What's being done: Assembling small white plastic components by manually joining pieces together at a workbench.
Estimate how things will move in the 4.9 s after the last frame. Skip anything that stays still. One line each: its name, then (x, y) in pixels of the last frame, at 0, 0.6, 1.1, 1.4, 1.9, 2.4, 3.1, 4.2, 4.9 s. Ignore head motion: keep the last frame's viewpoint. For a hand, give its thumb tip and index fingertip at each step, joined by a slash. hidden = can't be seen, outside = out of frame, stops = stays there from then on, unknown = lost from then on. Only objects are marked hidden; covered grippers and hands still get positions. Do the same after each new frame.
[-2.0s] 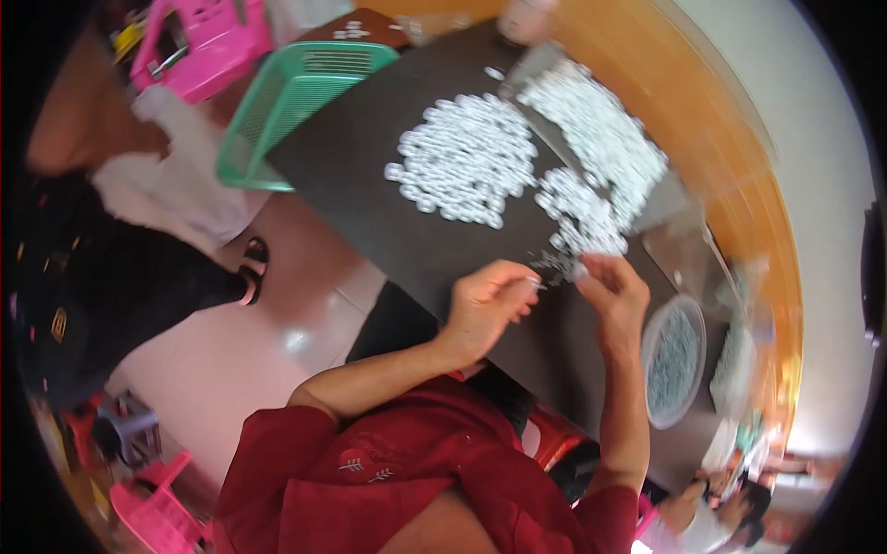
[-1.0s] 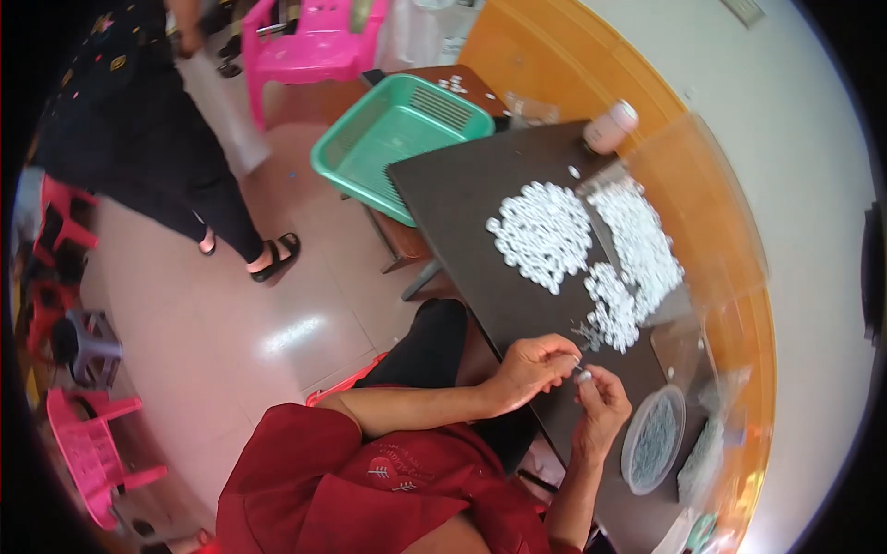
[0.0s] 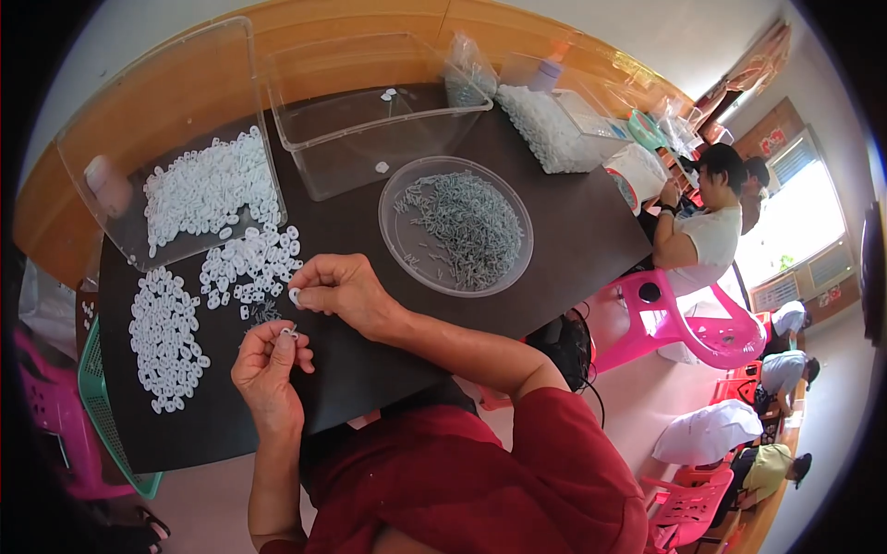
small white plastic insert with metal pin: (288, 334) (292, 309) (298, 299) (293, 306) (302, 308) (302, 309) (300, 308) stops
white oval plastic shell: (295, 295) (302, 291) (319, 287) (314, 292) (315, 294) (312, 295) (312, 297) (304, 297) (305, 298)
left hand: (283, 331)/(285, 324) (287, 302)/(291, 305) (294, 302)/(298, 287) (295, 309)/(298, 296) (304, 312)/(309, 299) (304, 313)/(307, 300) (305, 311)/(301, 292) (296, 304)/(295, 284) (295, 305)/(298, 288)
right hand: (302, 301)/(297, 292) (310, 293)/(306, 287) (325, 288)/(317, 277) (321, 290)/(312, 281) (321, 292)/(313, 282) (318, 295)/(309, 284) (322, 298)/(309, 287) (315, 311)/(300, 284) (315, 309)/(302, 286)

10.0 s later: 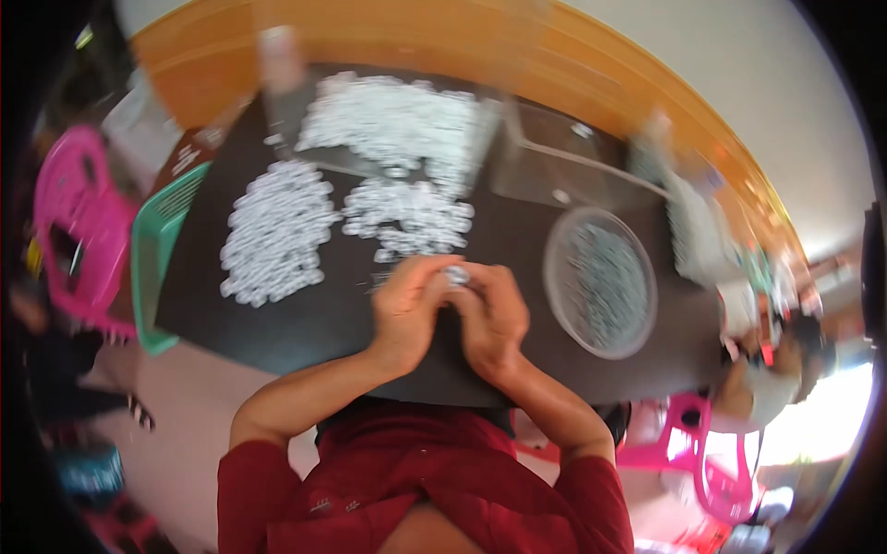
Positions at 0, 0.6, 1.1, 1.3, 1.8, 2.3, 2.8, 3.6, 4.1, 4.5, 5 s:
small white plastic insert with metal pin: (456, 277) (461, 259) (473, 267) (446, 264) (440, 262) (568, 214) hidden hidden hidden hidden hidden
white oval plastic shell: (457, 276) (462, 259) (475, 266) (448, 264) (440, 262) (569, 212) hidden hidden hidden hidden hidden
small white plastic insert: hidden hidden hidden hidden hidden hidden (460, 238) (460, 238) (443, 273) (418, 312) (385, 312)
left hand: (445, 278)/(457, 261) (452, 261)/(461, 250) (462, 266)/(469, 258) (435, 272)/(444, 260) (423, 261)/(435, 252) (436, 271)/(434, 238) (384, 213)/(380, 192) (353, 269)/(356, 250) (374, 295)/(382, 282) (409, 315)/(416, 296) (381, 313)/(384, 311)
right hand: (455, 290)/(461, 274) (467, 265)/(463, 257) (480, 273)/(478, 261) (451, 272)/(448, 264) (442, 268)/(455, 261) (573, 221)/(585, 221) (517, 250)/(512, 240) (475, 259)/(471, 250) (452, 278)/(457, 274) (425, 314)/(424, 314) (441, 301)/(436, 293)

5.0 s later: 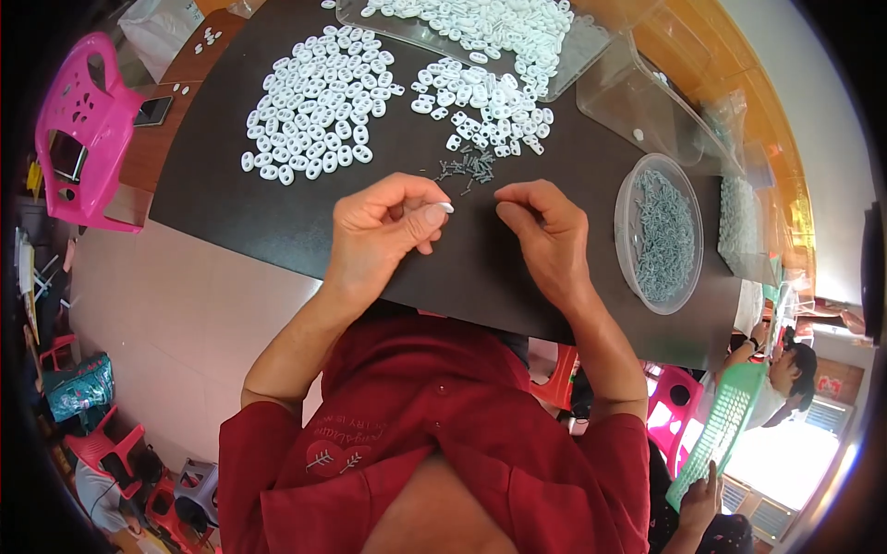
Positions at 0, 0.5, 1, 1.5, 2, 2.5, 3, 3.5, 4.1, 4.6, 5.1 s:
small white plastic insert: (446, 208) (426, 194) (462, 191) (490, 190) (489, 191) (487, 191) (485, 188) (482, 199) (478, 187) (471, 185) (482, 188)
small metal pin: (467, 187) (471, 194) (475, 201) (497, 201) (495, 198) (494, 197) (496, 193) (494, 192) (491, 190) (484, 188) (496, 186)
white oval plastic shell: hidden hidden hidden hidden hidden hidden (543, 129) (543, 129) (542, 132) (547, 145) (517, 180)
left hand: (442, 209)/(444, 207) (420, 192)/(425, 185) (460, 192)/(469, 184) (490, 194)/(495, 191) (486, 194)/(492, 192) (485, 198)/(493, 178) (484, 195)/(491, 179) (478, 207)/(489, 192) (478, 192)/(485, 179) (471, 192)/(478, 176) (483, 188)/(492, 177)
right hand: (506, 207)/(501, 197) (489, 203)/(471, 194) (486, 206)/(491, 185) (505, 204)/(512, 183) (499, 203)/(509, 183) (498, 202)/(507, 186) (508, 197)/(511, 185) (493, 205)/(494, 202) (552, 136)/(552, 124) (550, 150)/(554, 140) (521, 180)/(522, 175)

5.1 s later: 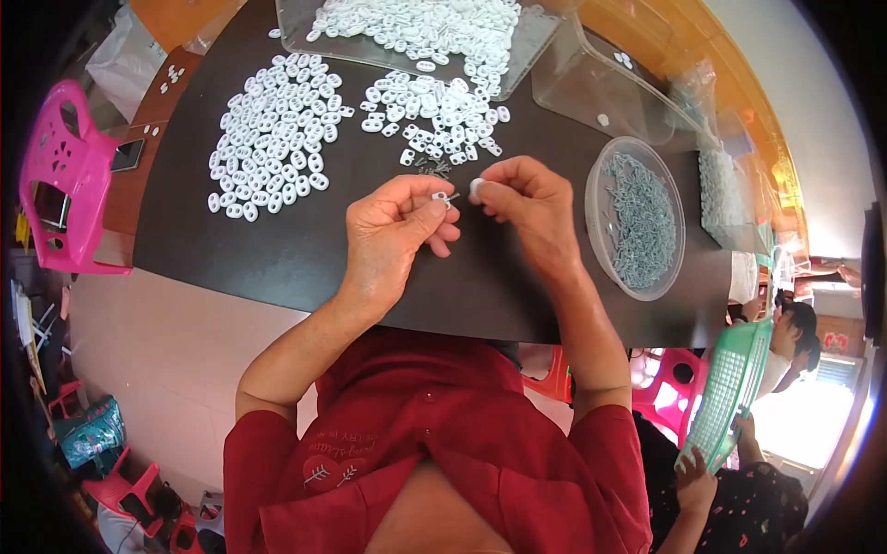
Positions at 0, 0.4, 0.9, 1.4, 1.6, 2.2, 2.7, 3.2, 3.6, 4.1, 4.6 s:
small white plastic insert: (441, 199) (454, 180) (471, 177) stops
small metal pin: (453, 197) (466, 181) (484, 176) (483, 182) (482, 176) (481, 175) (481, 181) (479, 183) hidden hidden hidden
white oval plastic shell: (477, 187) (473, 171) (500, 173) (498, 174) (494, 176) (491, 178) (493, 174) (489, 176) (479, 178) stops
left hand: (441, 200)/(450, 187) (455, 182)/(462, 174) (474, 179)/(480, 171) (473, 184)/(480, 179) (474, 177)/(481, 169) (474, 174)/(482, 170) (475, 186)/(481, 180) (473, 186)/(479, 176) (472, 186)/(478, 163) (467, 177)/(476, 155) (464, 179)/(476, 158)
right hand: (481, 186)/(483, 180) (488, 174)/(484, 164) (513, 175)/(506, 162) (511, 174)/(508, 158) (511, 172)/(501, 162) (501, 177)/(489, 168) (503, 176)/(496, 160) (498, 178)/(496, 167) (493, 184)/(487, 171) (477, 196)/(482, 162) (482, 192)/(487, 161)

